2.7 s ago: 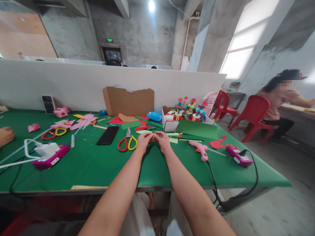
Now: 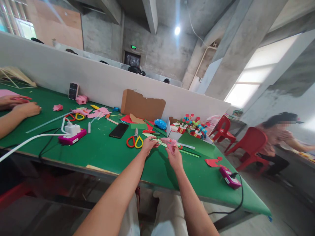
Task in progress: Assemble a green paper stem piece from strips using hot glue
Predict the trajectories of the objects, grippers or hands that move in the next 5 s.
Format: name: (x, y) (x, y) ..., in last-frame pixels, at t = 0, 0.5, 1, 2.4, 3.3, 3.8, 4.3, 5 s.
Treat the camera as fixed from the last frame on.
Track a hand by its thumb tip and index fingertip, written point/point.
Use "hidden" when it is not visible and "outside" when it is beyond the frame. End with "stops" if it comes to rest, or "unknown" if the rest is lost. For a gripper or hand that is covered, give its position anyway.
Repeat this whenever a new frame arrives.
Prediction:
pink hot glue gun: (170, 143) (170, 143) (170, 143) (170, 143) (170, 143) (174, 147) (183, 150) (188, 158)
right hand: (167, 148)/(169, 142) (167, 149)/(169, 141) (167, 149)/(169, 142) (167, 149)/(170, 142) (167, 149)/(169, 143) (169, 148)/(171, 150) (181, 152)/(180, 159) (167, 136)/(163, 137)

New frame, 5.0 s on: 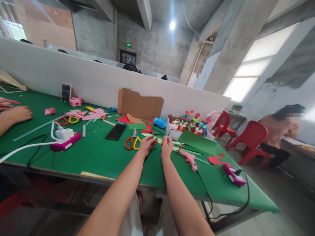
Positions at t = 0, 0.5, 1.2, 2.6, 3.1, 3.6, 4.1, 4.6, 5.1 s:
right hand: (167, 135)/(162, 137) (161, 135)/(157, 136) (153, 140)/(154, 135) (154, 140)/(154, 138) (153, 140)/(154, 138) (153, 140)/(154, 138) (153, 139)/(153, 138) (154, 139)/(154, 138) (157, 136)/(156, 140)

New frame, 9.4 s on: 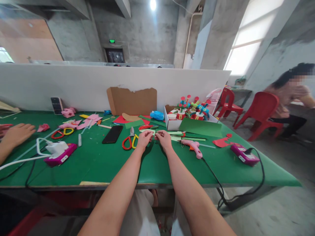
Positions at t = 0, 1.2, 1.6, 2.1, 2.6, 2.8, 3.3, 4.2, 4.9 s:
scissors with red and yellow handles: (131, 140) (138, 137) (148, 139) (152, 141) (151, 141) (151, 142) (150, 141) (150, 141) (145, 138)
green paper stem piece: (154, 133) (158, 133) (163, 132) (164, 130) (163, 130) (163, 130) stops
left hand: (152, 133)/(154, 133) (138, 144)/(136, 137) (144, 145)/(148, 136) (147, 148)/(151, 139) (146, 147)/(150, 138) (146, 147)/(150, 139) (146, 147)/(150, 138) (146, 147)/(150, 139) (142, 143)/(144, 133)
right hand: (155, 133)/(156, 132) (158, 130)/(160, 131) (163, 128)/(166, 129) (165, 127)/(166, 127) (163, 127)/(164, 127) stops

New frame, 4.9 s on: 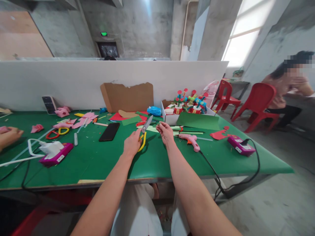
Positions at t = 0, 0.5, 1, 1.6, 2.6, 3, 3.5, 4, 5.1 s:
scissors with red and yellow handles: (143, 134) (124, 141) (119, 145) stops
green paper stem piece: (158, 125) (155, 125) (153, 127) (151, 129) (149, 128) (151, 128) (150, 129) (152, 129) (149, 128)
left hand: (140, 139)/(142, 129) (124, 141)/(121, 141) (154, 128)/(154, 127) (152, 129)/(152, 127) (150, 128)/(148, 127) (151, 128)/(148, 128) (150, 127)/(146, 127) (152, 126)/(150, 129) (149, 125)/(146, 133)
right hand: (158, 123)/(160, 122) (154, 125)/(156, 124) (151, 128)/(153, 127) (150, 129)/(153, 129) (149, 130)/(149, 126) (152, 127)/(153, 129) (149, 128)/(150, 129) (152, 127)/(152, 129) (149, 126)/(150, 129)

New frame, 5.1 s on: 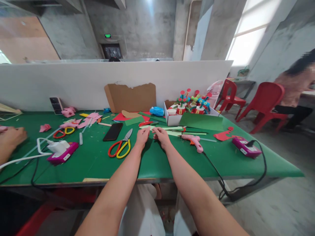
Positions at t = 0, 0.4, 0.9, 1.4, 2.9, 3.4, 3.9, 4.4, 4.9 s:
left hand: (151, 125)/(148, 134) (146, 121)/(149, 134) (146, 120)/(150, 126) (151, 124)/(151, 128) (151, 126)/(149, 124) (149, 124)/(148, 127) (149, 124)/(147, 127) (150, 123)/(150, 126) (149, 124)/(147, 127)

